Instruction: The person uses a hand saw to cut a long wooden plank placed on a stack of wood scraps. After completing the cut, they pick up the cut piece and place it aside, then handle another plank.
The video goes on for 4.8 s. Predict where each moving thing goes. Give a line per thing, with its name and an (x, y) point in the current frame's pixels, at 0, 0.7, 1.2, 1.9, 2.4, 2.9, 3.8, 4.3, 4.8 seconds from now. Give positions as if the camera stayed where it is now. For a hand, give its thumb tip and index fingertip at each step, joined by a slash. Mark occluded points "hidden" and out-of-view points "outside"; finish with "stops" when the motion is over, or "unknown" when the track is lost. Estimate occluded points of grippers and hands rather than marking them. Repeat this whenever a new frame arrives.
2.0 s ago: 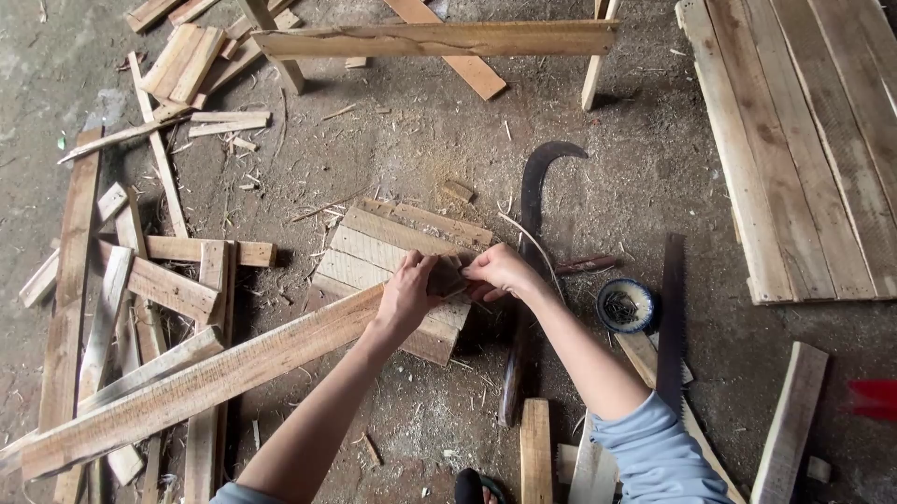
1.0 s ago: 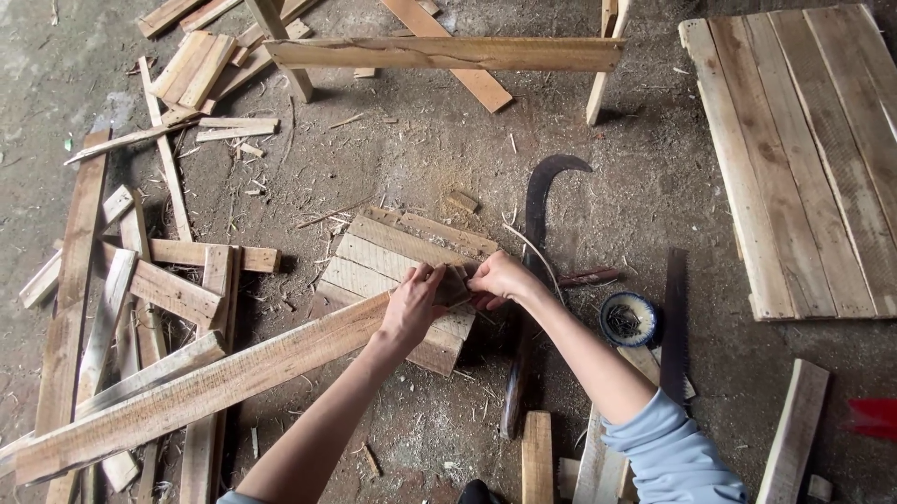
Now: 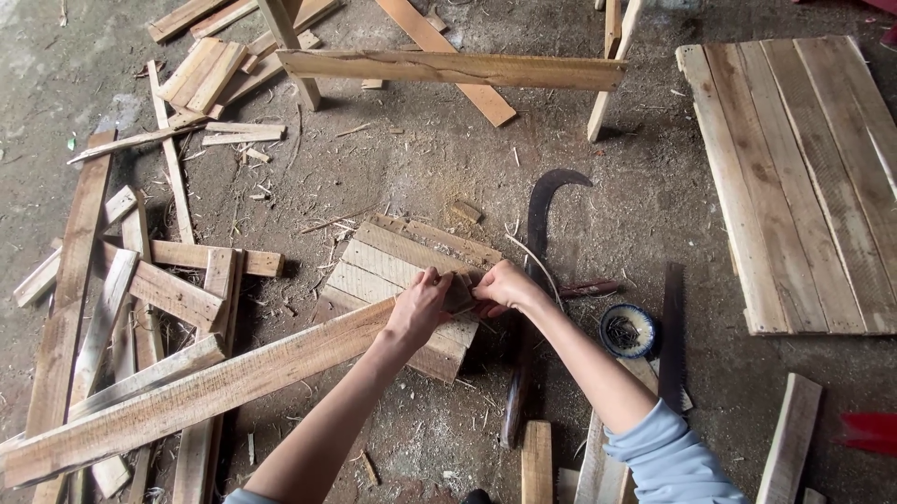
hand saw with black and silver handle: (671, 367) (671, 367) (671, 367) (671, 367) (669, 452) (680, 449) (500, 347) (493, 351) (493, 338)
long pale wooden plank: (235, 381) (238, 384) (274, 375) (265, 383) (265, 375) (262, 376) (242, 375) (246, 375) (250, 371)
left hand: (444, 320)/(448, 276) (448, 320)/(450, 279) (445, 322)/(443, 281) (454, 316)/(446, 287) (449, 314)/(442, 286) (449, 316)/(443, 284) (441, 313)/(438, 279) (431, 298)/(432, 278) (431, 303)/(433, 277)
right hand: (479, 293)/(481, 293) (489, 287)/(492, 288) (617, 426)/(626, 428) outside outside outside (525, 473)/(526, 453) (505, 466)/(510, 445) (509, 452)/(508, 435)

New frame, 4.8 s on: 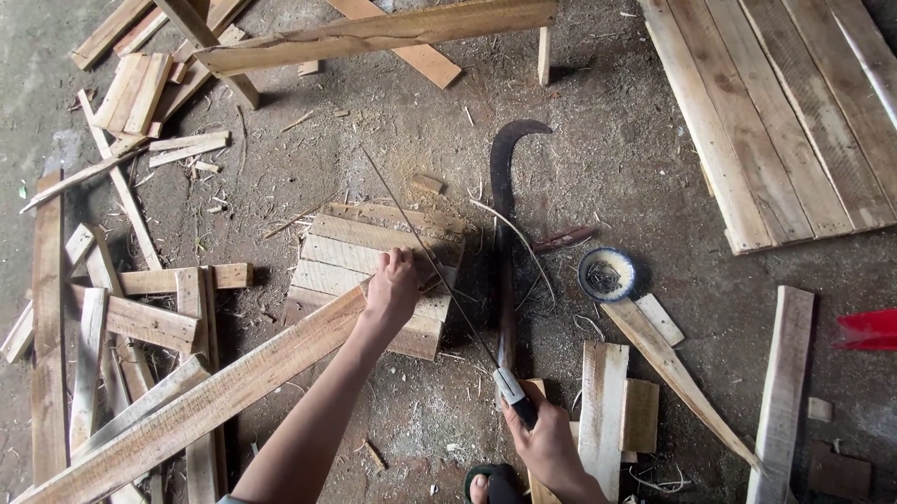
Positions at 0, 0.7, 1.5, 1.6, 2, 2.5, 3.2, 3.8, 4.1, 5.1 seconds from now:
hand saw with black and silver handle: (457, 304) (452, 298) (456, 297) (457, 296) (457, 296) (456, 297) (453, 297) (453, 293) (453, 294) (447, 285)
right hand: (507, 411)/(505, 395) (497, 403)/(500, 381) (497, 393)/(498, 381) (497, 394)/(498, 378) (497, 395)/(497, 381) (498, 396)/(499, 388) (501, 398)/(503, 399) (501, 395)/(506, 397) (499, 397)/(502, 395) (495, 395)/(494, 380)

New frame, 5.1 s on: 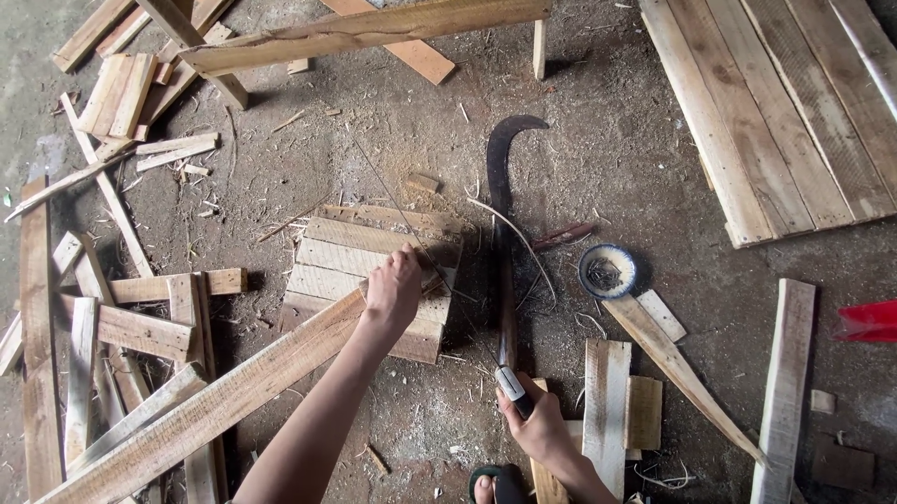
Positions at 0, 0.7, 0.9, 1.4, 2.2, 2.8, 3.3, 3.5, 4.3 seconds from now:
hand saw with black and silver handle: (447, 287) (457, 295) (466, 293) (459, 294) (454, 294) (455, 294) (462, 295) (466, 296) (451, 295)
right hand: (499, 397)/(497, 381) (501, 399)/(497, 382) (504, 395)/(503, 391) (501, 396)/(501, 399) (498, 391)/(497, 376) (498, 389)/(497, 376) (505, 393)/(501, 376) (504, 392)/(497, 376) (508, 408)/(508, 373)

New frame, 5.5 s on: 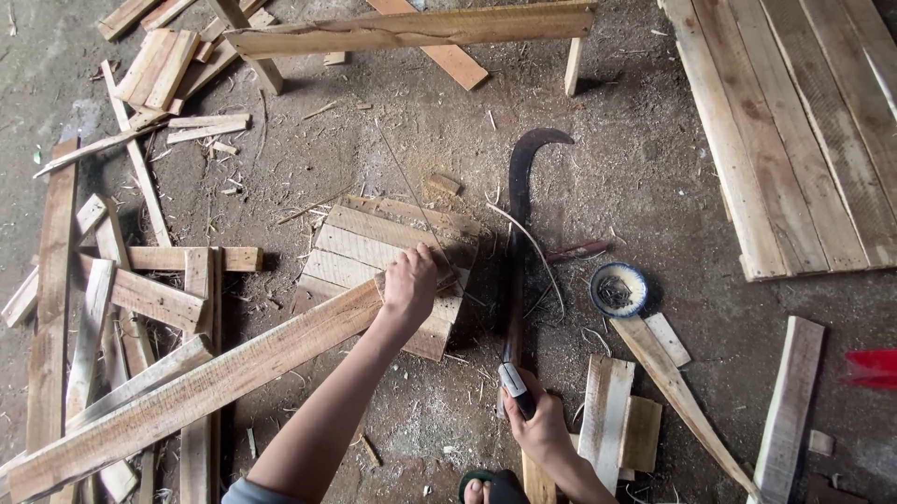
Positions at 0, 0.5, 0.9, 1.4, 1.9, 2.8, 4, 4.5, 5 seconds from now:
hand saw with black and silver handle: (460, 284) (458, 284) (459, 285) (462, 291) (453, 275) (467, 299) (448, 267) (448, 266) (455, 273)
left hand: (424, 271)/(416, 243) (424, 270)/(416, 243) (421, 266)/(416, 257) (424, 269)/(416, 250) (427, 266)/(417, 259) (426, 272)/(416, 254) (424, 273)/(416, 263) (422, 277)/(416, 255) (421, 275)/(415, 255)
right hand: (506, 396)/(508, 376) (506, 395)/(506, 383) (507, 397)/(508, 388) (513, 405)/(513, 391) (503, 387)/(505, 361) (514, 420)/(516, 394) (495, 374)/(496, 346) (492, 372)/(492, 349) (488, 376)/(488, 352)

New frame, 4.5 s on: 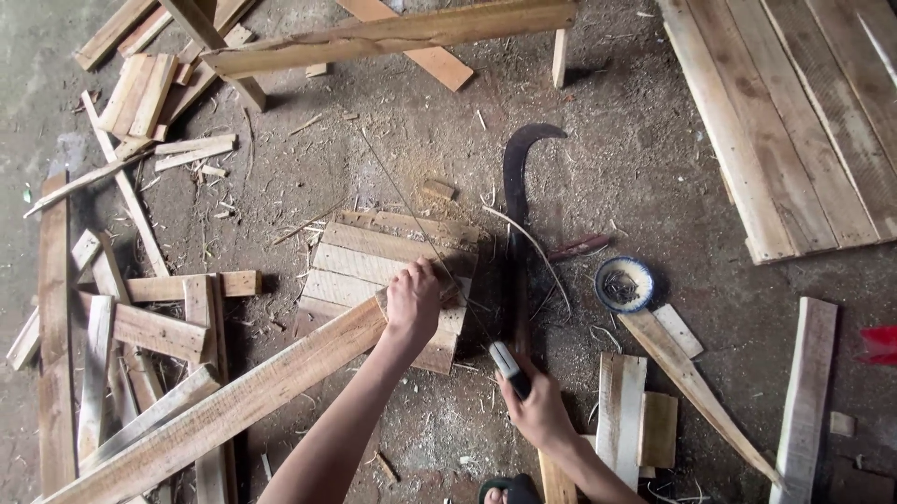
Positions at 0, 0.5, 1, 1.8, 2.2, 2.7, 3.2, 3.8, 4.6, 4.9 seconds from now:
hand saw with black and silver handle: (448, 273) (456, 280) (457, 281) (506, 302) (485, 326) (448, 274) (471, 304) (471, 305) (479, 315) (468, 304)
right hand: (500, 378)/(499, 355) (496, 382)/(495, 358) (500, 385)/(499, 366) (542, 398)/(544, 365) (549, 445)/(549, 411) (502, 375)/(499, 361) (528, 416)/(524, 400) (529, 419)/(527, 401) (536, 429)/(533, 405) (516, 414)/(516, 397)

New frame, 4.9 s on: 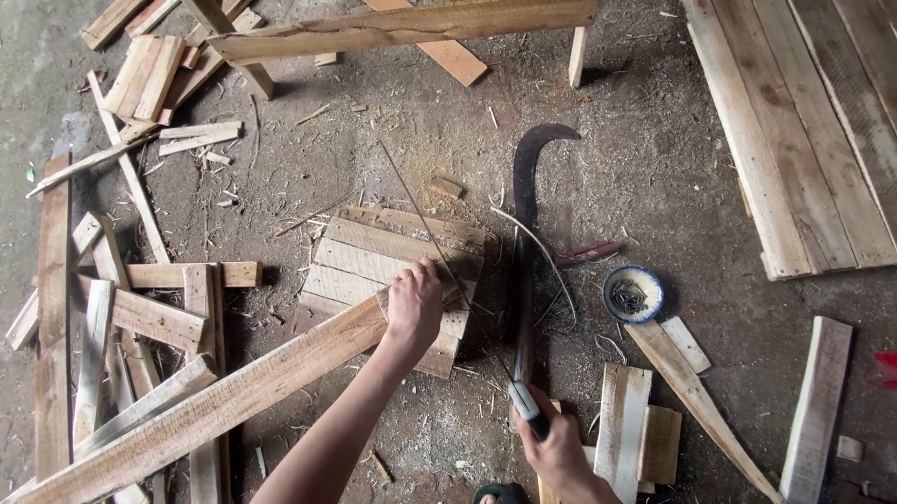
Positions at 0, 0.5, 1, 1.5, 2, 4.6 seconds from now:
hand saw with black and silver handle: (469, 305) (482, 316) (451, 267) (497, 334) (493, 344) (481, 304)
right hand: (516, 418)/(516, 401) (545, 435)/(542, 427) (501, 374)/(502, 346) (543, 446)/(545, 416) (537, 458)/(537, 431) (531, 423)/(529, 393)

